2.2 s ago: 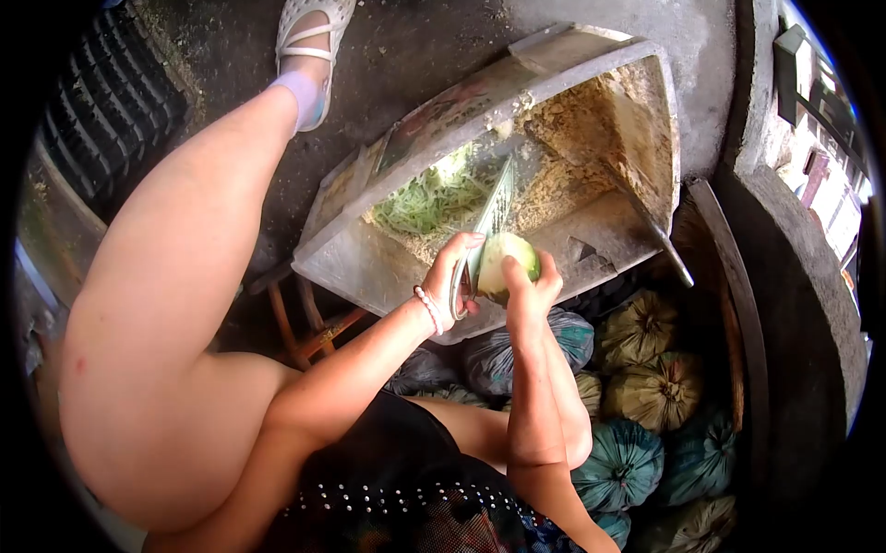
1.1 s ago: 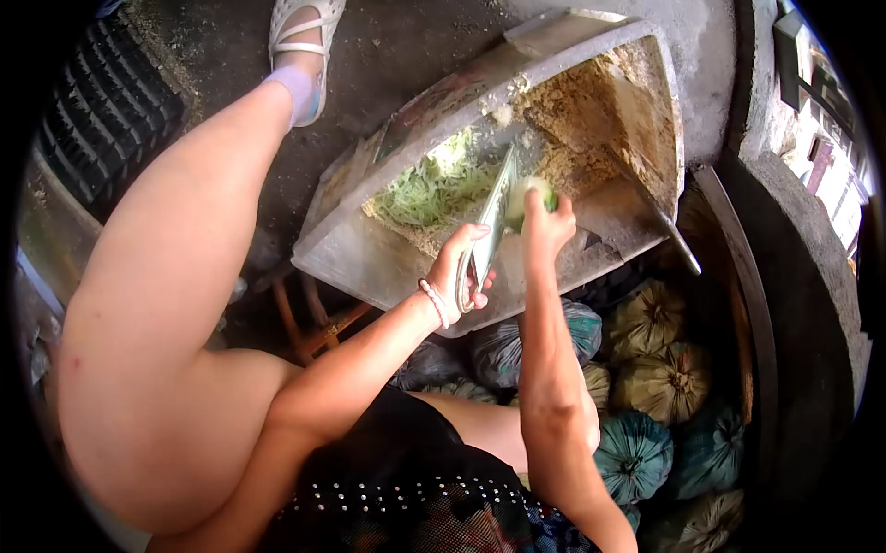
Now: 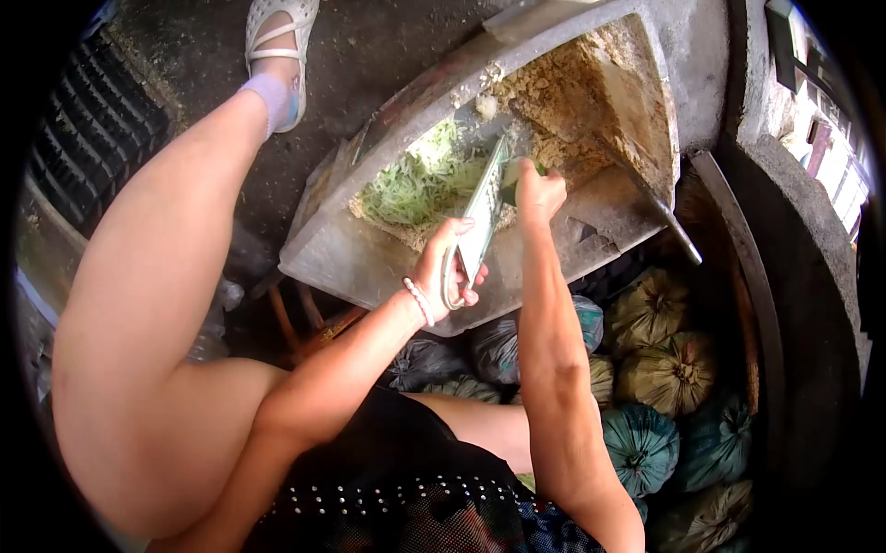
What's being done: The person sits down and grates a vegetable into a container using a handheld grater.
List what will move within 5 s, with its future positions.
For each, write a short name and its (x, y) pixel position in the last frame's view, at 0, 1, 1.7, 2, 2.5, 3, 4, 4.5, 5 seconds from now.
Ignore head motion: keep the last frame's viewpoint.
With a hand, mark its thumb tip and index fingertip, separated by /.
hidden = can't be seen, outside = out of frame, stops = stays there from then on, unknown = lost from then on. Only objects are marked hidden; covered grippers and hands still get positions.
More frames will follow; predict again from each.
pale green handheld grater: (479, 218) (473, 235) (471, 219) (473, 221) (471, 216) (472, 209) (477, 218) (475, 211) (492, 227)
green-skinned vegetable chunk: (521, 180) (508, 257) (498, 229) (513, 183) (498, 222) (491, 235) (519, 168) (499, 218) (542, 215)
left hand: (464, 218)/(480, 244) (469, 237)/(484, 261) (461, 224)/(476, 247) (462, 225)/(475, 247) (460, 222)/(477, 245) (459, 220)/(477, 241) (465, 221)/(479, 246) (466, 214)/(481, 238) (485, 260)/(477, 279)
right hand: (525, 167)/(533, 177) (520, 258)/(521, 235) (524, 216)/(528, 207) (536, 180)/(541, 180) (526, 209)/(530, 203) (517, 213)/(521, 208) (537, 157)/(535, 159) (524, 201)/(526, 197) (564, 202)/(557, 199)

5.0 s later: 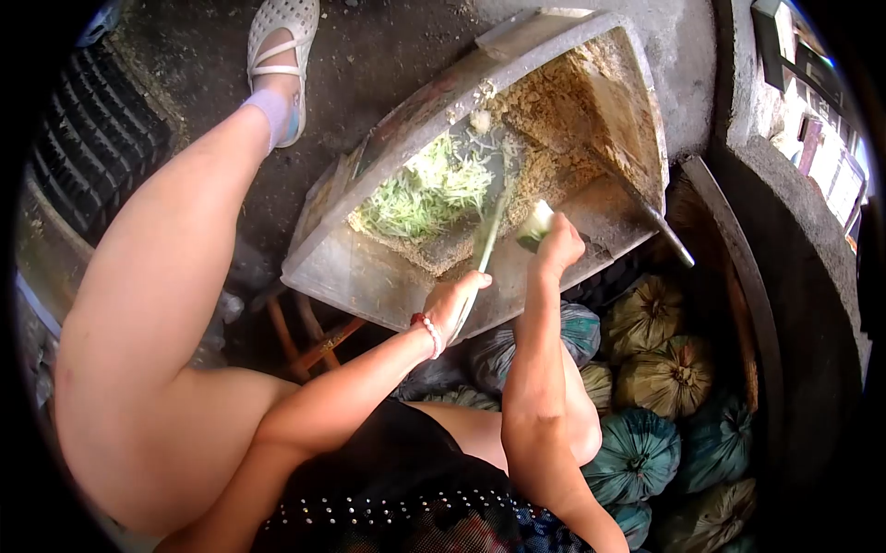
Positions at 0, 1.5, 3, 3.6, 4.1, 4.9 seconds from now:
pale green handheld grater: (487, 238) (469, 223) (475, 219) (472, 221) (473, 221) (487, 219)
green-skinned vegetable chunk: (536, 225) (507, 212) (528, 184) (497, 219) (520, 173) (516, 172)
left hand: (481, 269)/(474, 289) (453, 227)/(470, 249) (460, 224)/(480, 246) (460, 226)/(477, 248) (460, 225)/(476, 247) (466, 229)/(486, 245)
right hand: (557, 212)/(551, 209) (498, 201)/(519, 196) (535, 167)/(543, 169) (503, 202)/(520, 195) (513, 166)/(527, 169) (512, 165)/(520, 172)

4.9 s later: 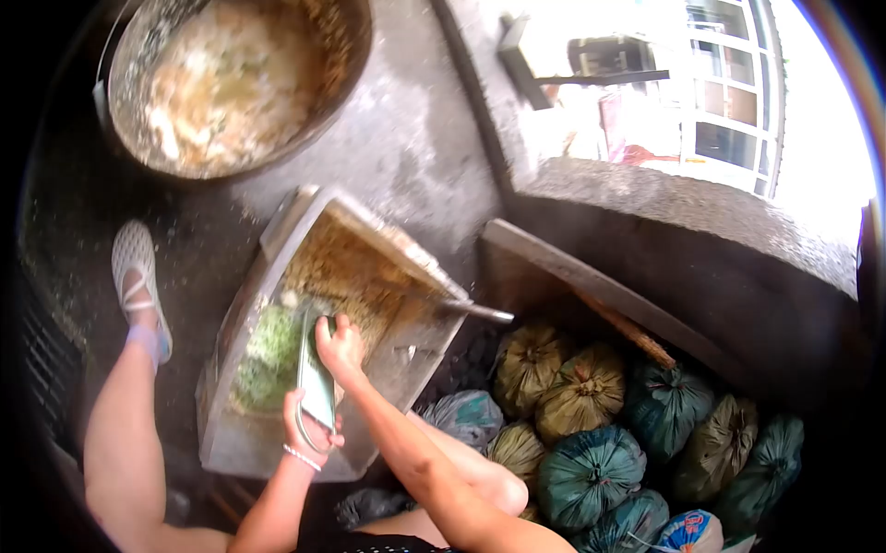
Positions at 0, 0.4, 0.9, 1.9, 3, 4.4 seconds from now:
green-skinned vegetable chunk: (328, 328) (341, 415) (325, 401) (332, 321) (327, 399) (330, 340)
right hand: (321, 326)/(333, 326) (331, 397)/(337, 389) (326, 376)/(332, 370) (327, 312)/(343, 314) (329, 380)/(331, 364) (336, 330)/(338, 325)

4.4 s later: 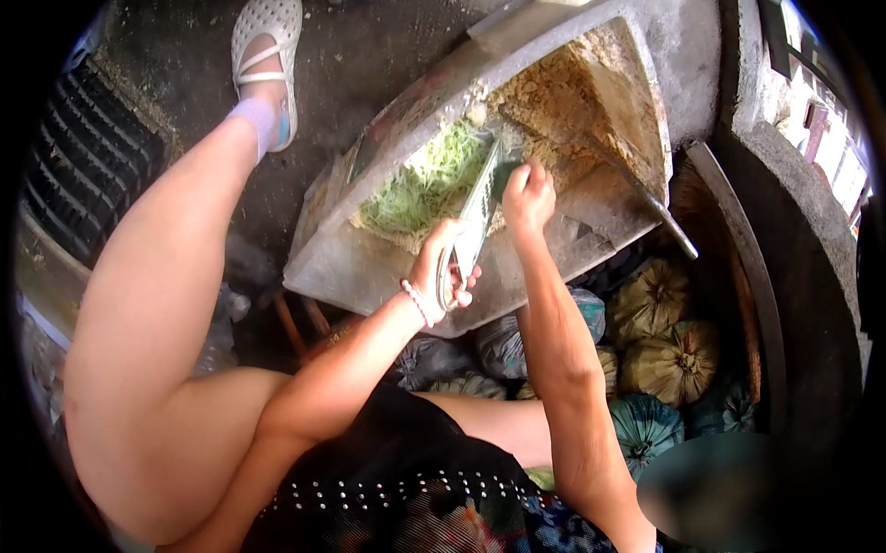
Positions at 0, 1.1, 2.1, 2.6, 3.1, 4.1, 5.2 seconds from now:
pale green handheld grater: (472, 221) (477, 220) (483, 211) (475, 216) (486, 263) (486, 330) (507, 227)
green-skinned vegetable chunk: (509, 180) (506, 181) (484, 240) (502, 198) (530, 246) (525, 336) (507, 240)
left hand: (463, 219)/(475, 244) (458, 219)/(479, 238) (463, 214)/(482, 232) (459, 220)/(480, 237) (459, 254)/(494, 272) (481, 340)/(489, 320) (483, 225)/(509, 238)
right hand: (523, 171)/(525, 167) (518, 175)/(520, 170) (499, 222)/(506, 213) (508, 179)/(513, 178) (560, 236)/(545, 223) (558, 335)/(544, 320) (517, 214)/(519, 223)

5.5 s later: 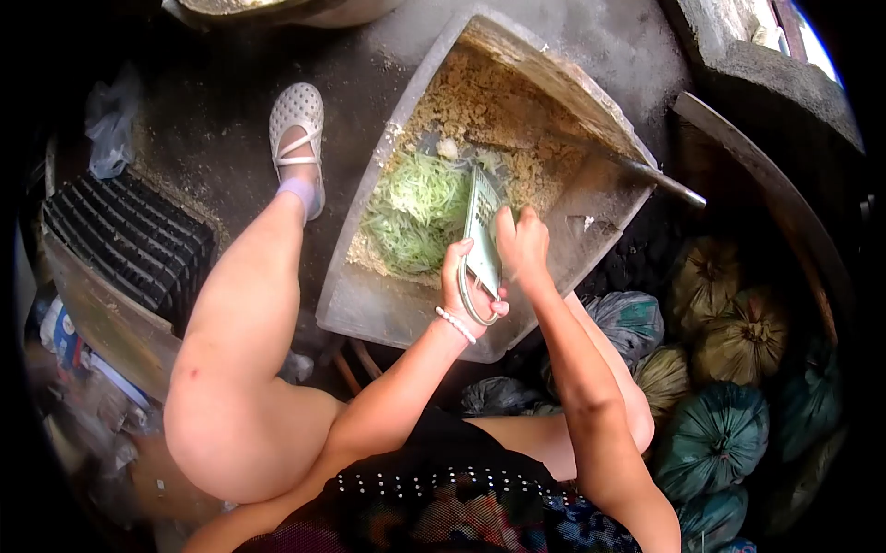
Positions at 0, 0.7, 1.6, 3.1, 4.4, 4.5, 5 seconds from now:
green-skinned vegetable chunk: (504, 229) (495, 195) (494, 230) (494, 237) (488, 260) (501, 206) (506, 182)
right hand: (503, 208)/(514, 226) (497, 177)/(508, 197) (493, 205)/(504, 222) (493, 227)/(495, 212) (496, 233)/(499, 231) (502, 202)/(505, 204) (512, 177)/(517, 180)

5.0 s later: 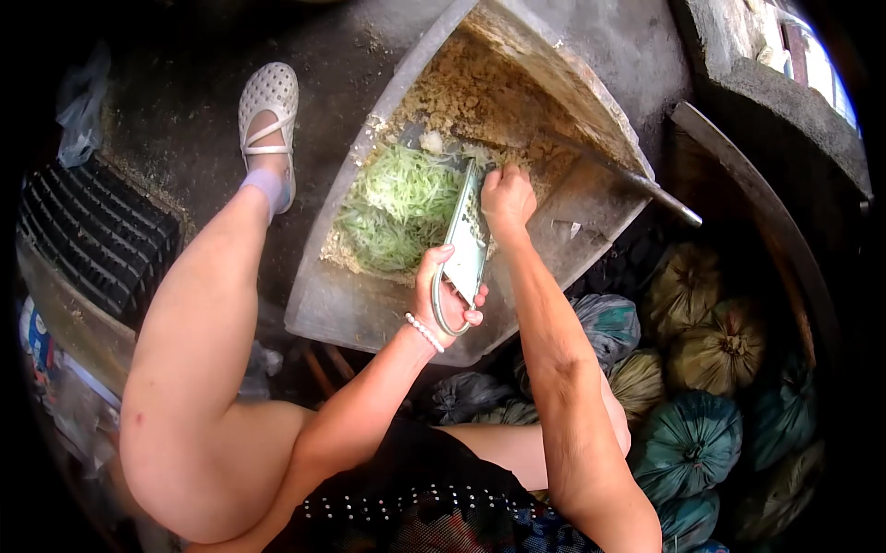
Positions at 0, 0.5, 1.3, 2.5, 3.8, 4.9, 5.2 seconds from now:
pale green handheld grater: (464, 242) (461, 240) (464, 255) (457, 258) stops
green-skinned vegetable chunk: (493, 182) (496, 191) (495, 249) (485, 206) (477, 237) (481, 229) (481, 202)
right hand: (501, 177)/(505, 181) (502, 178)/(502, 180) (495, 236)/(503, 225) (489, 196)/(493, 205) (488, 214)/(488, 219) (491, 211)/(502, 222) (492, 184)/(502, 198)

